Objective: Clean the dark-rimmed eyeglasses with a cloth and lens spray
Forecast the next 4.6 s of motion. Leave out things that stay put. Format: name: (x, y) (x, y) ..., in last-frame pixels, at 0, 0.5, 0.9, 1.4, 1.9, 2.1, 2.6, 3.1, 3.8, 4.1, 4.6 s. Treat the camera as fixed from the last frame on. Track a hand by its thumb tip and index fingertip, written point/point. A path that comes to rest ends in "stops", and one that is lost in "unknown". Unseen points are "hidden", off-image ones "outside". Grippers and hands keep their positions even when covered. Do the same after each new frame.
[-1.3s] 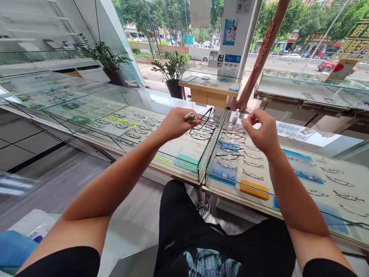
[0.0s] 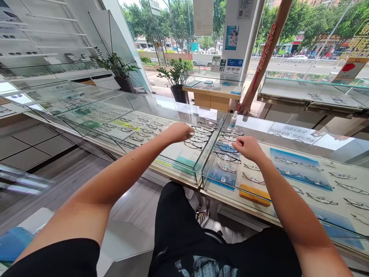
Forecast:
dark-rimmed eyeglasses: (196, 138) (197, 139) (209, 115) (236, 124) (238, 126) (239, 126) stops
beige cleaning cloth: hidden hidden (201, 107) (226, 123) (226, 125) stops
left hand: (185, 136)/(187, 138) (191, 136)/(189, 137) (211, 113)/(206, 115) (241, 122)/(233, 127) (241, 125)/(234, 129) (242, 126)/(234, 130) (245, 125)/(233, 131) (244, 125)/(234, 130) (245, 125)/(234, 131) stops
right hand: (233, 144)/(242, 147) (238, 143)/(242, 143) (247, 135)/(251, 136) (247, 133)/(252, 134) (245, 135)/(253, 137) (243, 133)/(254, 136) stops

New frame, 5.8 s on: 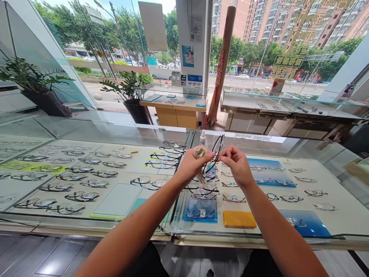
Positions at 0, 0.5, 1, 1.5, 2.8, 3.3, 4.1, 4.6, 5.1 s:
dark-rimmed eyeglasses: (214, 154) (213, 149) (214, 153) (218, 153) (202, 147) (203, 150) (207, 149) (213, 149) (214, 150)
beige cleaning cloth: (199, 155) (198, 153) (203, 155) (203, 157) (182, 149) (181, 150) (190, 151) (199, 154) (199, 155)
left hand: (219, 154)/(207, 159) (215, 151)/(208, 154) (219, 155)/(211, 160) (220, 156)/(211, 161) (205, 141)/(198, 149) (206, 141)/(199, 149) (211, 145)/(204, 151) (216, 151)/(208, 155) (217, 153)/(208, 157)
right hand: (219, 157)/(228, 161) (219, 154)/(219, 156) (223, 151)/(238, 140) (223, 154)/(227, 150) unknown

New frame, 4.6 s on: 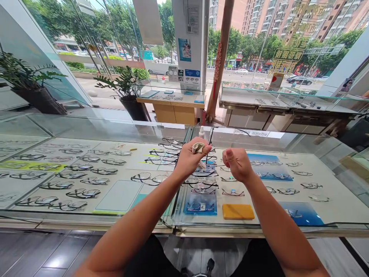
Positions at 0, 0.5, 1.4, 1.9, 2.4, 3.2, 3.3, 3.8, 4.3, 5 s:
dark-rimmed eyeglasses: (211, 145) (212, 146) (229, 139) (230, 137) (232, 135) (218, 145) (216, 145) (213, 147) (224, 143) (231, 138)
beige cleaning cloth: (198, 148) (197, 150) (199, 169) (200, 172) stops
small lens spray bottle: (202, 133) (202, 133) (202, 133) (202, 133) (204, 130) (203, 147) (201, 148) (200, 149) (208, 151) (194, 126)
left hand: (215, 147)/(207, 151) (215, 148)/(207, 152) (204, 153)/(204, 146) (201, 140)/(196, 132) (205, 134)/(202, 131) (201, 132)/(205, 145) (203, 133)/(206, 147) (205, 136)/(205, 148) (214, 145)/(207, 154) (195, 130)/(193, 128)
right hand: (225, 149)/(230, 167) (214, 155)/(217, 154) (224, 144)/(219, 141) (226, 140)/(221, 143) (228, 139)/(223, 140) (217, 147)/(212, 152) (216, 149)/(211, 154) (213, 152)/(210, 158) (222, 142)/(217, 145) (228, 137)/(224, 139)

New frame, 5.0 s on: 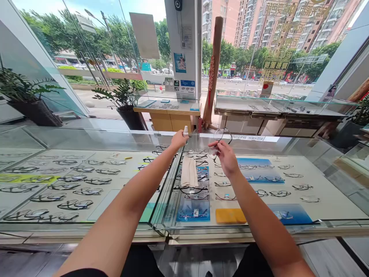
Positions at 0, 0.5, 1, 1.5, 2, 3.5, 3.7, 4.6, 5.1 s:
dark-rimmed eyeglasses: (219, 144) (219, 143) (216, 146) (216, 147) (215, 146) (211, 148) (211, 148) (209, 151) (208, 152)
beige cleaning cloth: (189, 172) (189, 172) (188, 176) (184, 168) (185, 157) (192, 159) (191, 160) (193, 164) (195, 166)
left hand: (189, 137)/(186, 136) (192, 142)/(190, 137) (191, 163)/(185, 165) (185, 154)/(181, 157) (193, 146)/(190, 149) (203, 157)/(201, 153) (201, 155)/(198, 151) (205, 160)/(209, 165) (206, 165)/(209, 168)
right hand: (217, 143)/(213, 145) (215, 144)/(212, 146) (214, 146)/(210, 149) (213, 148)/(208, 151) (213, 148)/(208, 151) (211, 146)/(209, 149) (211, 147)/(208, 149) (208, 150)/(205, 153) (208, 151)/(204, 155)

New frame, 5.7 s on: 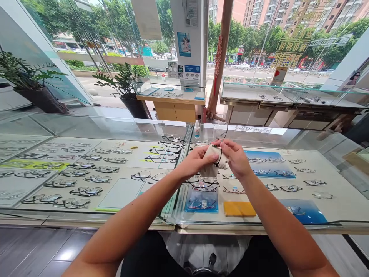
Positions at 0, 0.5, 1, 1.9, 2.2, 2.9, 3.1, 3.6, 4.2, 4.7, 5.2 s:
dark-rimmed eyeglasses: (219, 143) (218, 144) (210, 139) (210, 137) (210, 138) (216, 140) (219, 143) (220, 142) (219, 144) (216, 144) (220, 144)
beige cleaning cloth: (211, 158) (209, 162) (203, 158) (201, 155) (206, 153) (207, 155) (209, 157) (209, 158) (208, 157) (204, 163) (213, 162)
left hand: (220, 156)/(219, 157) (220, 158)/(214, 166) (211, 144)/(207, 158) (206, 138)/(203, 150) (209, 141)/(206, 150) (218, 154)/(214, 153) (220, 157)/(219, 153) (221, 160)/(219, 156) (220, 155)/(216, 155) (215, 146)/(215, 153) (221, 160)/(221, 159)
right hand: (220, 143)/(215, 145) (218, 145)/(213, 147) (224, 139)/(224, 153) (218, 148)/(219, 149) (218, 144)/(221, 157) (226, 138)/(226, 152) (220, 141)/(217, 148) (222, 141)/(217, 146) (220, 142)/(213, 147) (217, 145)/(213, 152) (223, 141)/(219, 146)

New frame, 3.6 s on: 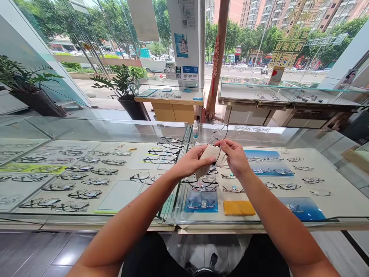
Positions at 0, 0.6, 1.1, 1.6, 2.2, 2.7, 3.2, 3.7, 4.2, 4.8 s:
dark-rimmed eyeglasses: (218, 142) (217, 144) (214, 144) (218, 144) (215, 144) (218, 147) (213, 149) stops
beige cleaning cloth: (208, 158) (207, 157) (202, 163) (211, 162) (202, 165) (204, 154) stops
left hand: (219, 160)/(217, 156) (218, 155)/(214, 155) (213, 146)/(213, 153) (219, 160)/(219, 159) (212, 145)/(214, 154) (201, 134)/(204, 147) (205, 138)/(205, 150) (206, 138)/(207, 149) (207, 142)/(208, 148) (211, 148)/(210, 146)
right hand: (220, 141)/(215, 146) (217, 142)/(211, 148) (215, 145)/(211, 152) (220, 141)/(217, 146) (216, 143)/(211, 150) (219, 143)/(214, 151) (213, 148)/(212, 157) (214, 148)/(214, 156) stops

